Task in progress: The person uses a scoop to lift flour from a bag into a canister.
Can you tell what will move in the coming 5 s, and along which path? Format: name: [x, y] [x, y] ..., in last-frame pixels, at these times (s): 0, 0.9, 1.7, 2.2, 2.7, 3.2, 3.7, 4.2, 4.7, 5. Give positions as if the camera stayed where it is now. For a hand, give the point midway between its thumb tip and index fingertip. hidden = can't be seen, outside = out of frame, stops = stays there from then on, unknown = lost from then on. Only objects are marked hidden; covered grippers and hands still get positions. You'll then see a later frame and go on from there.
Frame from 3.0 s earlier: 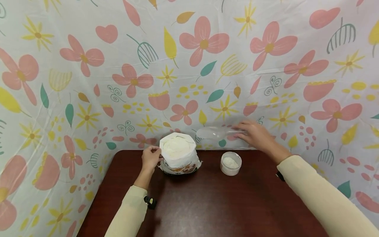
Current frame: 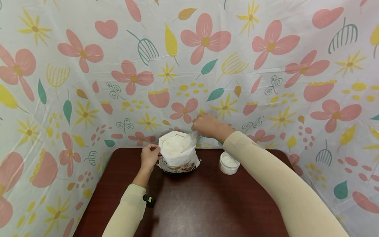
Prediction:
clear plastic scoop: [192, 137] [190, 141] [188, 142] [186, 143] [185, 144] [187, 143] [188, 142] [189, 141] stops
right hand: [203, 135] [202, 140] [199, 142] [197, 143] [196, 144] [199, 143] [202, 142] [205, 143] stops

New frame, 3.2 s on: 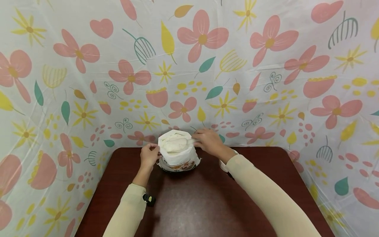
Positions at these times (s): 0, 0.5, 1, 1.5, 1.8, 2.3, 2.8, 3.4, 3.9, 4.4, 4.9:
clear plastic scoop: [186, 142] [187, 141] [188, 140] [190, 141] [190, 140] [192, 139] [200, 138] [221, 141] [237, 146] [245, 151] [248, 154]
right hand: [198, 141] [202, 140] [204, 142] [205, 143] [206, 143] [210, 141] [220, 140] [242, 145] [259, 150] [266, 154] [267, 155]

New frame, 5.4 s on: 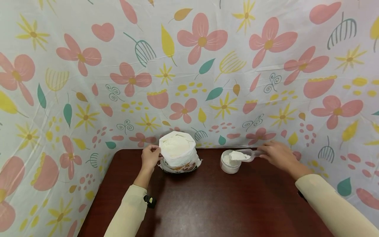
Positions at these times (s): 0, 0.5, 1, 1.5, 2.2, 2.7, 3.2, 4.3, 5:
right hand: [264, 154] [262, 151] [259, 148] [258, 147] [258, 143] [257, 142] [257, 145] [268, 161] [265, 161]

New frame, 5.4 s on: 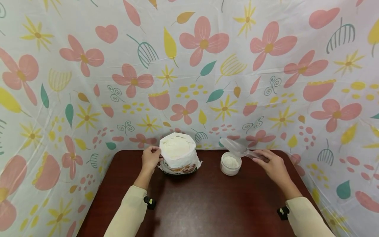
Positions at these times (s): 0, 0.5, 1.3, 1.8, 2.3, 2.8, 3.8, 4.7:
clear plastic scoop: [239, 149] [230, 142] [211, 138] [201, 136] [197, 135] [195, 135] [192, 136] [192, 139]
right hand: [259, 156] [251, 146] [231, 137] [219, 133] [212, 131] [208, 127] [197, 123] [201, 130]

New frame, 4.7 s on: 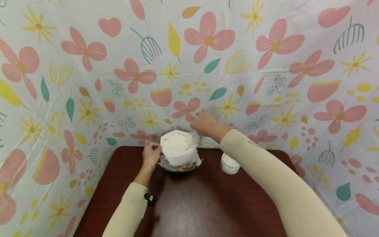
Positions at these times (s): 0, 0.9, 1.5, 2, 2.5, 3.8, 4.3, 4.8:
clear plastic scoop: [194, 137] [193, 139] [191, 140] [190, 141] [188, 142] [192, 139] [192, 140] [198, 139]
right hand: [203, 128] [204, 135] [203, 138] [201, 139] [199, 140] [208, 141] [209, 142] [217, 143]

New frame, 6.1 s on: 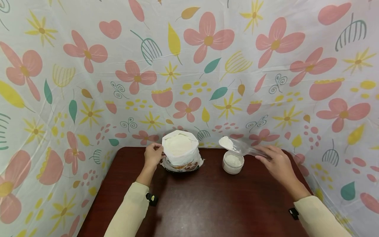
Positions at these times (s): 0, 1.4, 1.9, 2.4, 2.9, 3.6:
clear plastic scoop: [239, 147] [250, 158] [249, 157] [249, 156] [248, 155] [248, 153]
right hand: [262, 154] [269, 157] [267, 155] [264, 152] [260, 149] [262, 146]

